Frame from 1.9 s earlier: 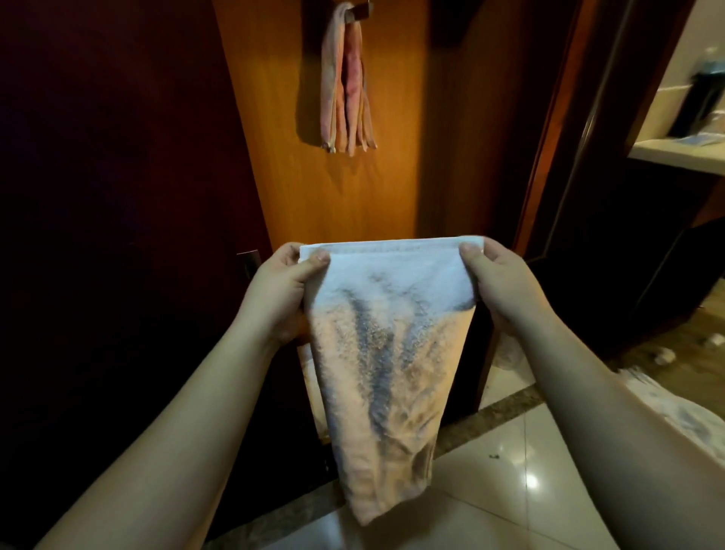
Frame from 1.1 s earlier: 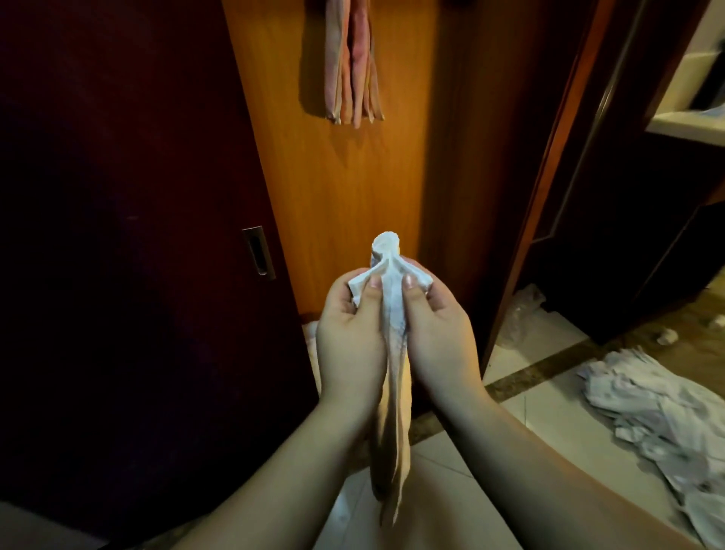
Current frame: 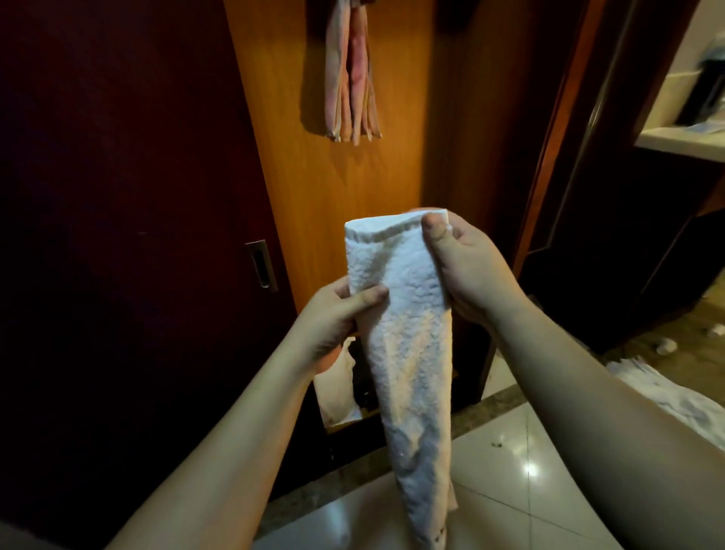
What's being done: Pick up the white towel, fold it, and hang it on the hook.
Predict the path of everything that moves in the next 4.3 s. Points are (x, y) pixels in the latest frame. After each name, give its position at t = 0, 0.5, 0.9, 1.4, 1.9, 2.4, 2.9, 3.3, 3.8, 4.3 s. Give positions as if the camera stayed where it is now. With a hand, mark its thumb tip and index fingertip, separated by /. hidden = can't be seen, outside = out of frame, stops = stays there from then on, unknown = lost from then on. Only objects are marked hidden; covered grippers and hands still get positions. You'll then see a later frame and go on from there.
white towel with red flower logo: (408, 352) (427, 330) (402, 338) (412, 349) (425, 340) (421, 207) (402, 181) (445, 157) (452, 128) (416, 40)
left hand: (391, 290)/(393, 279) (424, 333)/(426, 316) (401, 247)/(396, 253) (369, 234)/(360, 245) (373, 252)/(393, 286) (393, 241)/(431, 252) (391, 173)/(407, 198) (403, 165)/(410, 160) (393, 95)/(410, 100) outside/(391, 7)
right hand: (416, 208)/(398, 222) (439, 159)/(430, 201) (411, 291)/(384, 317) (444, 331)/(410, 346) (486, 254)/(433, 255) (439, 176)/(422, 180) (453, 100)/(457, 108) (514, 116)/(504, 149) (575, 101)/(569, 107) outside/(503, 11)

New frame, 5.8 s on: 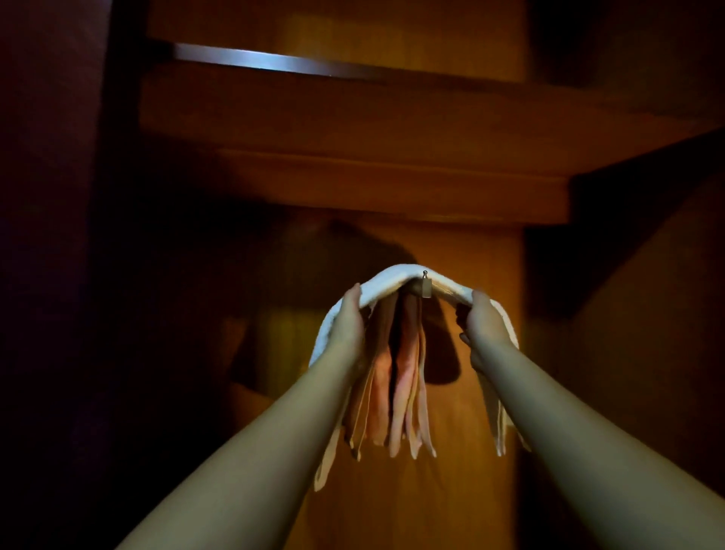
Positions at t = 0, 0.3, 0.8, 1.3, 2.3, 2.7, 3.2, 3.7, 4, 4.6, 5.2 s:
white towel with red flower logo: (406, 276) (396, 293) (392, 325) (398, 379) stops
left hand: (364, 289)/(395, 306) (387, 326)/(415, 335) (386, 350)/(432, 376) (365, 493)/(383, 537) unknown
right hand: (473, 291)/(456, 304) (455, 325)/(440, 328) (425, 340)/(405, 350) (439, 431)/(437, 461) unknown

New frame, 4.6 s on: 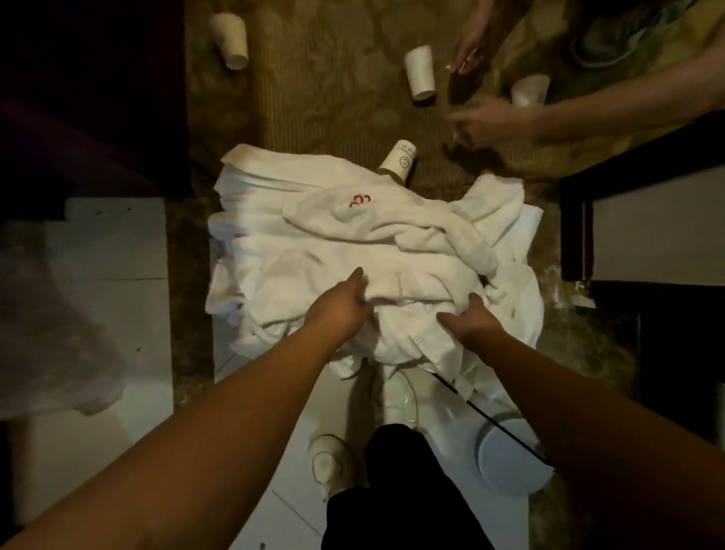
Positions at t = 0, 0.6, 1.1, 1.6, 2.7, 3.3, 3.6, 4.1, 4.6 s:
white towel with red flower logo: (391, 312) (356, 330) outside hidden hidden hidden hidden hidden hidden
left hand: (370, 303)/(361, 275) (360, 387)/(363, 384) unknown
right hand: (437, 315)/(469, 297) (387, 379)/(389, 354) outside unknown

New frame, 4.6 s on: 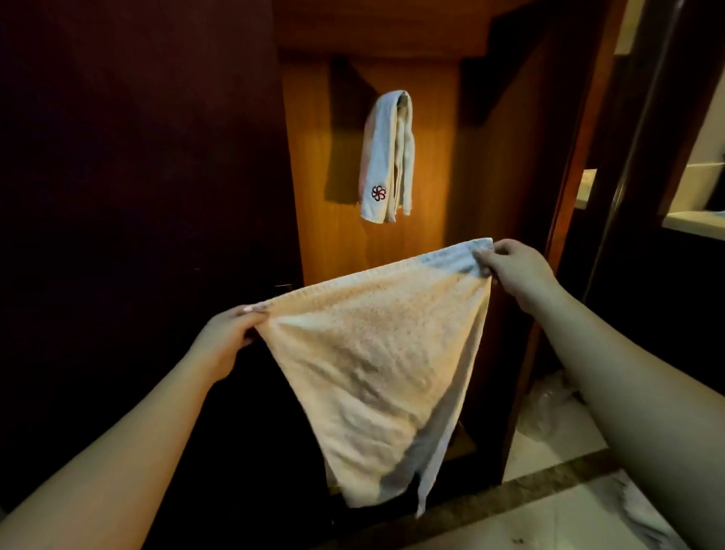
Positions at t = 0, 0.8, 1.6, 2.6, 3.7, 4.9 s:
white towel with red flower logo: (379, 363) (362, 452) (374, 446) (382, 442) (363, 397) (343, 434)
left hand: (264, 315)/(274, 310) (302, 332)/(316, 333) (352, 337)/(396, 343) (305, 342)/(297, 341) (296, 273)/(289, 272) (316, 322)/(329, 324)
right hand: (476, 247)/(480, 260) (411, 336)/(402, 340) (379, 332)/(366, 320) (407, 317)/(399, 318) (407, 261)/(399, 262) (388, 327)/(378, 330)

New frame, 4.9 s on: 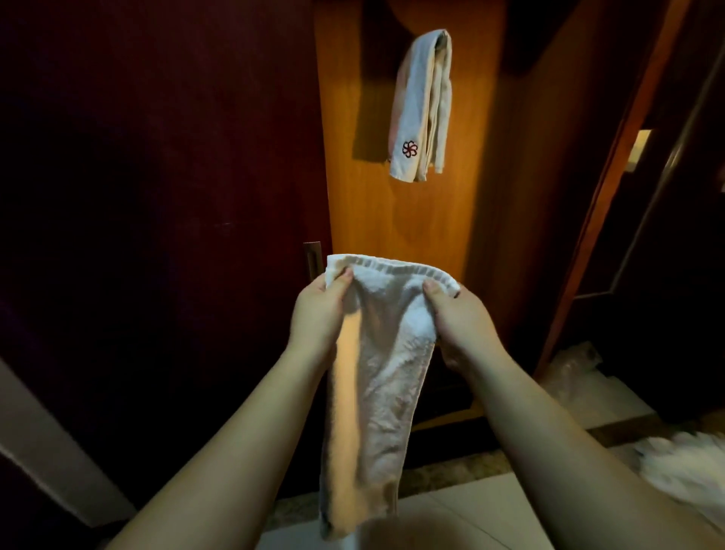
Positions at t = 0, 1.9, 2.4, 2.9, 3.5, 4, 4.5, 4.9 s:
white towel with red flower logo: (376, 380) (396, 362) (392, 362) (405, 337) (409, 357) (416, 358) (425, 303) (433, 263)
left hand: (351, 273)/(364, 275) (348, 193)/(376, 230) (377, 243)/(386, 227) (399, 260)/(407, 257) (372, 229)/(358, 238) (407, 231)/(382, 233) (397, 221)/(436, 262) (421, 285)/(429, 265)
right hand: (423, 280)/(412, 283) (382, 231)/(383, 225) (406, 223)/(404, 192) (443, 244)/(396, 265) (406, 358)/(400, 356) (419, 352)/(406, 346) (446, 245)/(431, 235) (458, 193)/(448, 184)

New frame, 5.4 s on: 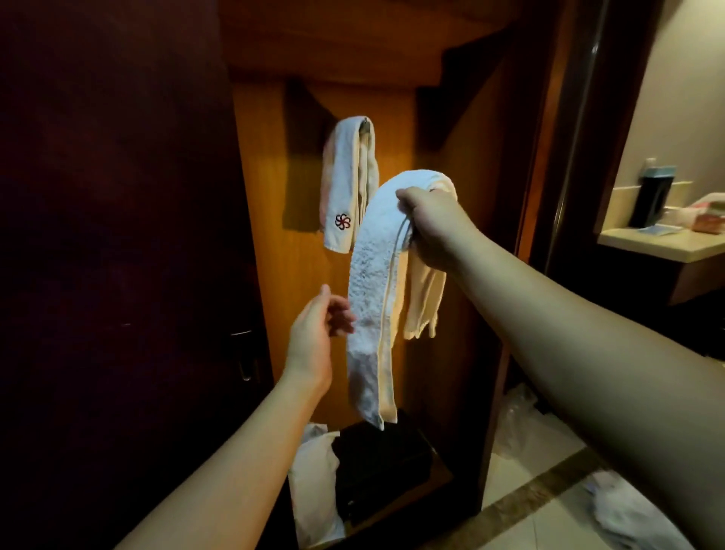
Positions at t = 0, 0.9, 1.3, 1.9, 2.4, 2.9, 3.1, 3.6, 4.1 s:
white towel with red flower logo: (385, 261) (375, 191) (353, 183) (367, 165) (361, 107) (339, 112) (333, 114) (323, 121) (318, 146)
left hand: (326, 287)/(349, 302) (326, 213)/(354, 213) (293, 190)/(306, 194) (304, 138)/(323, 149) (310, 85)/(331, 106) (300, 93)/(299, 115) (294, 98)/(294, 117) (293, 114)/(305, 128) (317, 156)/(325, 166)
right hand: (394, 197)/(391, 203) (420, 161)/(416, 166) (413, 160)/(408, 170) (435, 144)/(415, 158) (423, 77)/(398, 97) (392, 89)/(375, 109) (386, 92)/(366, 109) (383, 112)/(364, 124) (367, 153)/(365, 160)

